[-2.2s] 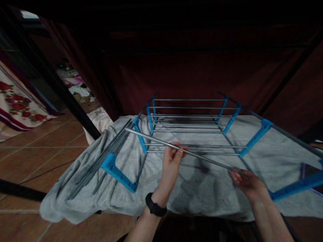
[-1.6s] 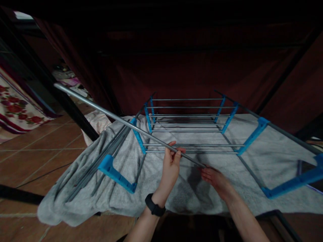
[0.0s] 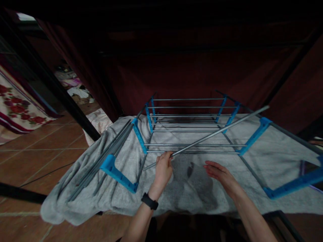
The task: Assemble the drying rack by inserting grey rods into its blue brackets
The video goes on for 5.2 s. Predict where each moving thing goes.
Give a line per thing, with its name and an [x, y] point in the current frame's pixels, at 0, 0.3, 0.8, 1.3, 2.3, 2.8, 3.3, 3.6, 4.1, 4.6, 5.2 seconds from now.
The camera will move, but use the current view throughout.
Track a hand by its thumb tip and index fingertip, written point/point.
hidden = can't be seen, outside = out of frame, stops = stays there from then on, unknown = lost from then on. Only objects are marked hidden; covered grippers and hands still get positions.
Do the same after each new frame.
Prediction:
grey metal rod: [201, 141] [197, 151] [199, 162] [199, 162] [202, 164] [204, 165] [201, 163] [200, 163] [198, 163] [195, 162] [195, 162]
left hand: [169, 160]/[175, 155] [163, 163]/[171, 157] [163, 167]/[173, 162] [164, 167]/[172, 164] [160, 167]/[165, 163] [163, 166]/[169, 165] [162, 167]/[169, 164] [164, 168]/[170, 165] [166, 166]/[172, 163] [176, 166]/[183, 163] [171, 166]/[179, 162]
right hand: [206, 167]/[206, 164] [210, 165]/[209, 162] [218, 164]/[220, 160] [226, 164]/[227, 161] [234, 165]/[234, 163] [235, 166]/[236, 164] [238, 164]/[240, 160] [236, 161]/[238, 159] [240, 164]/[245, 163] [240, 160]/[241, 157] [240, 162]/[241, 158]

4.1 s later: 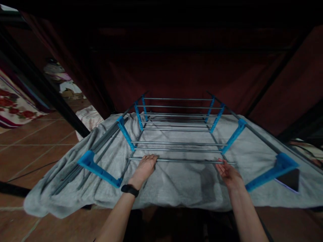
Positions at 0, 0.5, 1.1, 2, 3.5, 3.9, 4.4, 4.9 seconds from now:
grey metal rod: [183, 161] [180, 160] [180, 160] [182, 159] [190, 161] [191, 159] [179, 157] [178, 153]
left hand: [152, 164]/[159, 161] [161, 163]/[168, 161] [156, 163]/[165, 160] [153, 161]/[162, 159] [162, 166]/[168, 161] [152, 161]/[158, 160] [140, 157]/[140, 156] [136, 151]/[134, 148]
right hand: [222, 163]/[225, 162] [221, 158]/[223, 157] [222, 161]/[222, 157] [224, 161]/[225, 158] [227, 164]/[227, 159] [227, 163]/[229, 160] [221, 158]/[225, 155] [227, 156]/[235, 155]

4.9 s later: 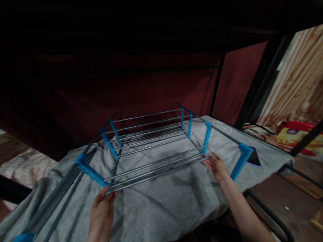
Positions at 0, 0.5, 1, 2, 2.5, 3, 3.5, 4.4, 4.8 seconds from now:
grey metal rod: [165, 172] [165, 174] [173, 176] [177, 173] [176, 174] [173, 174] [173, 175] [171, 176] [170, 177]
left hand: [113, 191]/[109, 188] [119, 191]/[116, 190] [136, 190]/[132, 190] [136, 188]/[133, 190] [130, 188]/[128, 191] [125, 190]/[122, 195] [124, 189]/[121, 197] [138, 189]/[133, 189] [139, 189]/[134, 189]
right hand: [208, 157]/[213, 154] [208, 156]/[212, 153] [206, 162]/[206, 159] [203, 165]/[203, 162] [202, 165]/[204, 163] [201, 165]/[202, 163] stops

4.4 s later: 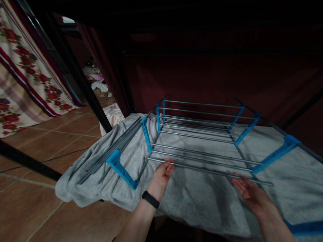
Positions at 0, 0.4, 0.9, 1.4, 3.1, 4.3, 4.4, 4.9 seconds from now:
grey metal rod: [204, 170] [202, 170] [208, 170] [198, 168] [207, 171] [196, 162] [189, 157] [165, 131]
left hand: [171, 163]/[168, 160] [172, 164]/[168, 161] [163, 159]/[162, 157] [153, 159]/[151, 154] [154, 155]/[152, 153] [185, 152]/[181, 151] [186, 153]/[182, 150] [189, 156]/[184, 148]
right hand: [240, 180]/[241, 176] [242, 180]/[244, 177] [252, 181]/[254, 178] [255, 180]/[257, 177] [268, 190]/[274, 186] [251, 188]/[253, 183] [241, 185]/[245, 183] [202, 183]/[200, 183]

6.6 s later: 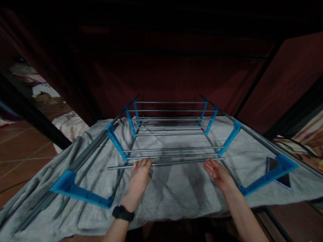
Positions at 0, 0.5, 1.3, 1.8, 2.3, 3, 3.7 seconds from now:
grey metal rod: [167, 163] [184, 167] [186, 169] [186, 169] [186, 170] [186, 170] [183, 168]
left hand: [143, 171]/[153, 165] [150, 174]/[159, 172] [156, 176]/[160, 172] [156, 176]/[160, 173] [157, 175]/[160, 174] [155, 176]/[160, 173] [148, 173]/[154, 171]
right hand: [208, 160]/[210, 159] [217, 164]/[218, 162] [221, 167]/[221, 164] [221, 167]/[221, 164] [220, 167]/[221, 164] [219, 167]/[221, 165] [215, 167]/[217, 164]

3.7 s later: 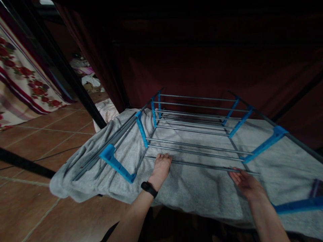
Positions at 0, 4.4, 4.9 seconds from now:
grey metal rod: [199, 165] [192, 160] [193, 160]
right hand: [236, 172]/[239, 170] [233, 165]/[236, 165] [232, 166]/[236, 165]

